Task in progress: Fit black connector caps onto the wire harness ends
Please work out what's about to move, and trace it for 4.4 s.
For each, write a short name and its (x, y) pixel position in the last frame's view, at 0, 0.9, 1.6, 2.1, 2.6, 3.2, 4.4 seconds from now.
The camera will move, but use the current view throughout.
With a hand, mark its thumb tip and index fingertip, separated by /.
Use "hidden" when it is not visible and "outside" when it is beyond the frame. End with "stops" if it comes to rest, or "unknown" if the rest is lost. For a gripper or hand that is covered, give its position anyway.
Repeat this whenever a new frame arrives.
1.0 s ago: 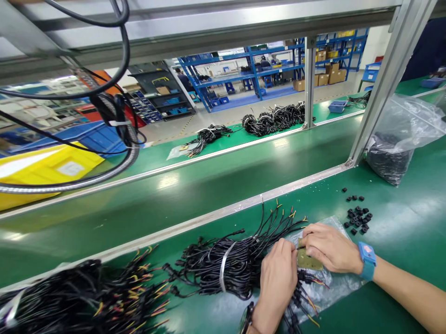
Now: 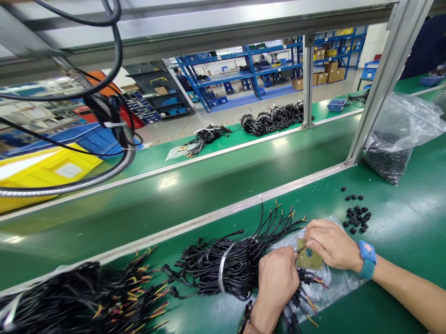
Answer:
black cable with colored wire ends: (298, 252) (300, 251) (300, 251) (300, 250) (298, 251) (299, 251) (290, 242)
left hand: (290, 255)/(293, 265) (293, 253)/(296, 262) (294, 254)/(293, 267) (295, 252)/(294, 265) (292, 256)/(295, 258) (290, 253)/(292, 264) (285, 247)/(287, 250)
right hand: (307, 244)/(309, 249) (308, 241)/(314, 248) (307, 240)/(312, 247) (307, 241)/(312, 247) (306, 241)/(312, 248) (306, 241)/(311, 247) (308, 230)/(303, 229)

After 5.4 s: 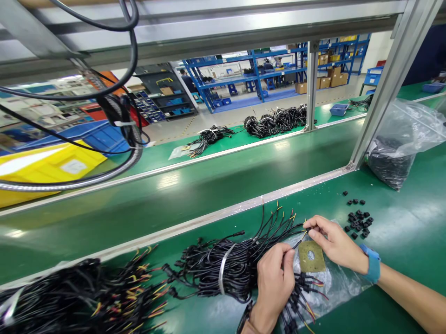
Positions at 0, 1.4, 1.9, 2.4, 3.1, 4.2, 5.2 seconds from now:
black cable with colored wire ends: (295, 247) (300, 250) (300, 251) (299, 253) (298, 257) (296, 252) (292, 250)
small black connector cap: (308, 229) (304, 249) (303, 249) (302, 252) (301, 257) (299, 252) (298, 249)
left hand: (290, 251)/(292, 256) (295, 255)/(297, 263) (297, 256)/(299, 263) (296, 255)/(298, 263) (294, 256)/(294, 265) (291, 254)/(293, 262) (292, 252)/(296, 253)
right hand: (310, 231)/(304, 230) (305, 252)/(302, 254) (305, 252)/(301, 254) (303, 254)/(298, 256) (303, 261)/(300, 264) (303, 256)/(299, 256) (302, 253)/(297, 252)

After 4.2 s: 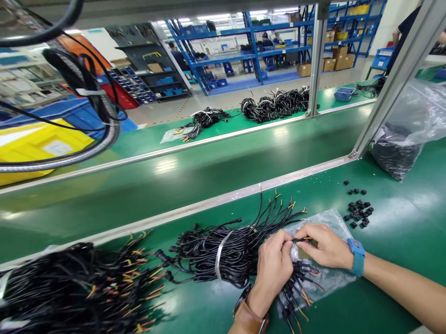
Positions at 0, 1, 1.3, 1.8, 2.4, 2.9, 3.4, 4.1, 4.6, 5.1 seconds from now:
black cable with colored wire ends: (293, 240) (289, 238) (291, 241) (289, 237) (285, 233) (286, 239) hidden hidden hidden hidden
small black connector cap: (296, 240) (295, 237) (295, 240) (294, 236) (289, 230) (292, 236) hidden hidden hidden hidden
black cable with colored wire ends: hidden hidden hidden hidden hidden hidden hidden hidden (292, 231) (297, 239)
left hand: (288, 242)/(290, 250) (289, 240)/(293, 242) (286, 242)/(290, 249) (287, 239)/(290, 246) (286, 234)/(288, 241) (285, 239)/(288, 248) (286, 236)/(289, 233) (285, 235)/(288, 232) (288, 235)/(291, 233) (290, 241)/(293, 247)
right hand: (300, 244)/(296, 244) (300, 241)/(294, 240) (299, 243)/(295, 243) (300, 243)/(292, 235) (326, 197)/(321, 193) (351, 181)/(348, 177) (348, 188)/(348, 189) (322, 198)/(322, 198) (316, 206)/(316, 206) (313, 210)/(313, 210)

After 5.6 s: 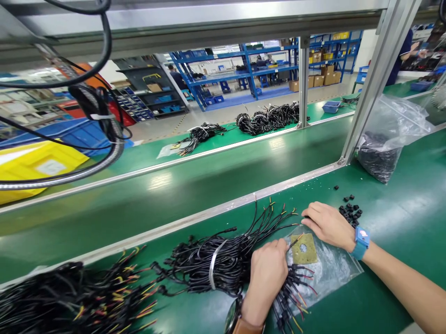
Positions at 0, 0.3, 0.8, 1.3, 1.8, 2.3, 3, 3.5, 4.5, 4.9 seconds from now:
right hand: (303, 221)/(304, 221) (303, 229)/(302, 232) (302, 239)/(305, 246) (302, 235)/(303, 241) (301, 233)/(303, 240) (302, 234)/(304, 240) (302, 235)/(303, 239) (301, 235)/(303, 240) (300, 237)/(305, 243) (299, 238)/(306, 245)

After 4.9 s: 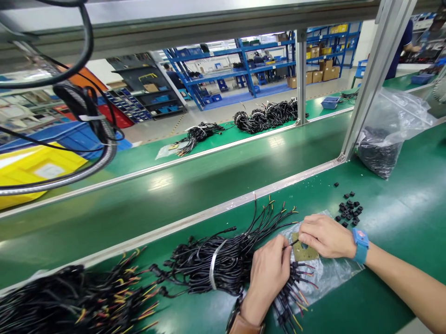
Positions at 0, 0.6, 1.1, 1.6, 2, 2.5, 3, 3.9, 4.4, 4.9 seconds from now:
black cable with colored wire ends: (293, 244) (292, 242) (292, 240) (287, 234) stops
right hand: (299, 237)/(307, 243) (299, 235)/(306, 242) (300, 228)/(303, 233) (302, 217)/(301, 218) (301, 218)/(298, 220) stops

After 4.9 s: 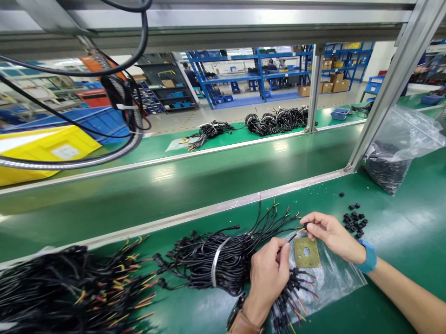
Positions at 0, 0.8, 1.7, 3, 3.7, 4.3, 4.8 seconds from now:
black cable with colored wire ends: (292, 238) (293, 244) (295, 249) stops
small black connector cap: (305, 225) (300, 241) (298, 248) stops
left hand: (285, 247)/(286, 254) (291, 251)/(293, 254) (292, 252)/(293, 262) (286, 255)/(291, 260) stops
right hand: (306, 225)/(301, 225) (302, 243)/(297, 243) (298, 255)/(295, 250) (297, 254)/(297, 259) (299, 251)/(299, 256) (295, 255)/(298, 258) (298, 252)/(300, 254)

